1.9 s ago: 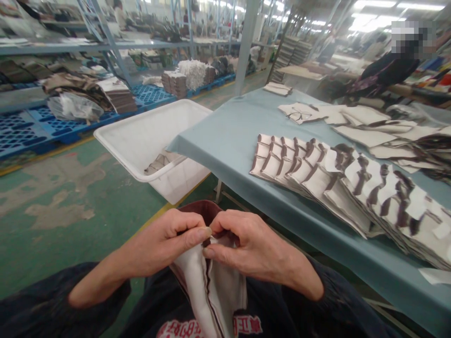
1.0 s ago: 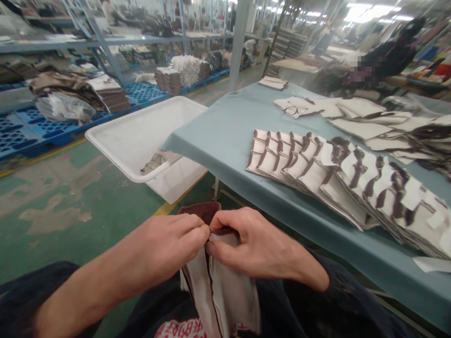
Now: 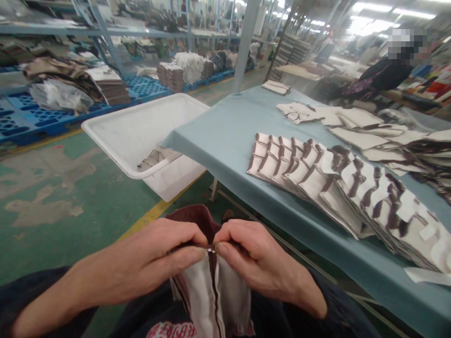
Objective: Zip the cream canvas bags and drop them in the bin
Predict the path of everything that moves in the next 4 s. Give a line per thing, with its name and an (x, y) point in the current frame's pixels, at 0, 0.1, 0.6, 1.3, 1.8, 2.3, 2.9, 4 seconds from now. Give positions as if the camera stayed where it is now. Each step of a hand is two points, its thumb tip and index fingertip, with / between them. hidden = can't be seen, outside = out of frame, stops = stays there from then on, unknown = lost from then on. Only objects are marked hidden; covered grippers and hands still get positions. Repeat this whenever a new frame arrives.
cream canvas bag with brown lining: (211, 280) (206, 278) (200, 288) (202, 280) (203, 271) (225, 278) (215, 273) (202, 281)
left hand: (198, 246)/(199, 262) (199, 241)/(187, 265) (202, 254)/(184, 268) (191, 250)/(177, 258) (179, 223)/(165, 235) (221, 267)/(206, 253) (215, 243)/(200, 249) (208, 231)/(190, 247)
right hand: (215, 244)/(219, 261) (216, 246)/(216, 260) (210, 250)/(207, 260) (215, 241)/(217, 240) (226, 244)/(243, 245) (217, 252)/(230, 255) (207, 246)/(223, 249) (202, 244)/(214, 248)

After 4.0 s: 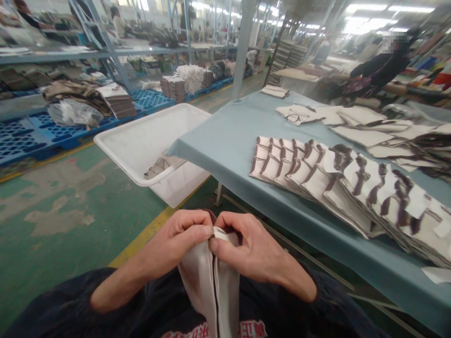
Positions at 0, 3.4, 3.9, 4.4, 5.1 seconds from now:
cream canvas bag with brown lining: (211, 277) hidden hidden (223, 233) (207, 256)
white fabric strip: (330, 161) (327, 158) (344, 105) (265, 178) (219, 239)
right hand: (209, 243)/(221, 247) (318, 143)/(319, 142) (322, 115)/(325, 118) (241, 189)/(246, 211) (220, 242)/(224, 257)

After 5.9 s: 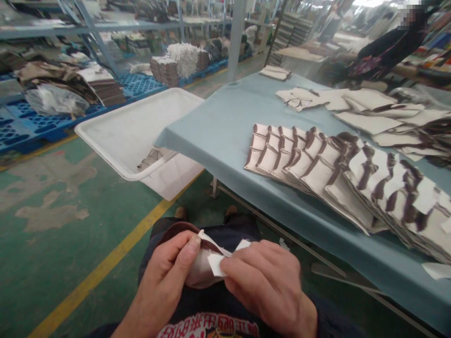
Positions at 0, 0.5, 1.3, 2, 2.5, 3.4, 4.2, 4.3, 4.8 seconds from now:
cream canvas bag with brown lining: (199, 263) (203, 263) (191, 264) (186, 262) (193, 262) (199, 269) (194, 281) (194, 281) (194, 285)
white fabric strip: (223, 262) (228, 264) (207, 253) (202, 252) (209, 253) (208, 272) (198, 308) (198, 307) (202, 313)
left hand: (200, 239)/(202, 262) (200, 243)/(205, 266) (195, 242)/(191, 271) (191, 237)/(186, 265) (197, 256)/(200, 267) (199, 255)/(194, 265) (181, 270)/(190, 274) (180, 269)/(190, 272) (183, 265)/(199, 276)
right hand: (225, 267)/(218, 274) (227, 263)/(227, 279) (207, 245)/(211, 258) (199, 246)/(206, 254) (202, 250)/(210, 256) (207, 236)/(213, 256) (195, 266)/(218, 273) (196, 266)/(216, 273) (183, 286)/(215, 274)

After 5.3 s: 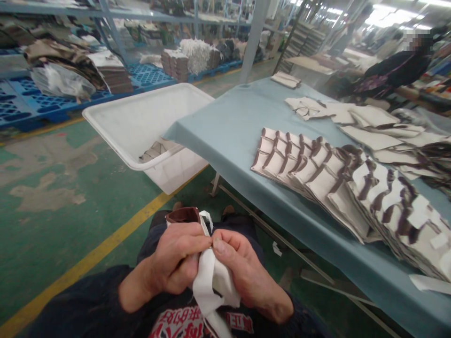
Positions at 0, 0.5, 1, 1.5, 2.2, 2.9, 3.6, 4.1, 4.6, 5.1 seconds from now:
cream canvas bag with brown lining: (215, 268) (207, 264) (208, 266) (212, 273) (211, 283) (215, 282) (208, 245) (195, 148) (183, 59) hidden
white fabric strip: (205, 284) (214, 302) (210, 302) (210, 316) (210, 316) hidden hidden hidden hidden hidden
left hand: (198, 251)/(215, 252) (197, 262)/(207, 276) (207, 268)/(193, 282) (217, 275)/(194, 299) (200, 283)/(183, 292) (184, 305)/outside unknown
right hand: (214, 241)/(215, 260) (219, 270)/(227, 282) (227, 267)/(219, 277) (225, 281)/(217, 292) (214, 288)/(209, 299) (221, 294)/(232, 267) (229, 230)/(234, 229) unknown

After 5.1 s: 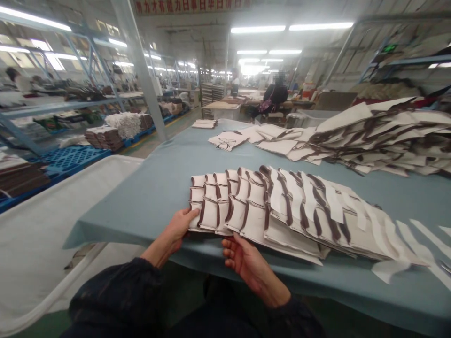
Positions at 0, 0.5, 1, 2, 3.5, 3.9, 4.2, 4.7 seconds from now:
cream canvas bag with brown lining: (197, 203) (147, 251) outside outside hidden outside outside hidden
left hand: (201, 208)/(201, 214) (118, 256)/(122, 251) outside outside unknown
right hand: (229, 230)/(226, 239) (206, 270)/(209, 258) outside outside outside outside outside unknown

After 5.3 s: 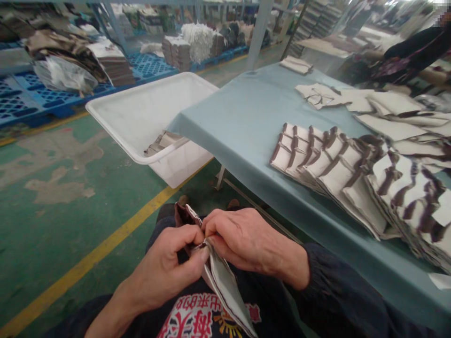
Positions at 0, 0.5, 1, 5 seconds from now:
cream canvas bag with brown lining: (216, 268) (218, 264) (209, 255) (234, 180)
left hand: (203, 244)/(192, 263) (207, 228)/(205, 246) (210, 238)/(203, 255) (281, 194)/(262, 176)
right hand: (209, 236)/(209, 243) (202, 234)/(213, 233) (206, 244)/(217, 254) (341, 160)/(343, 157)

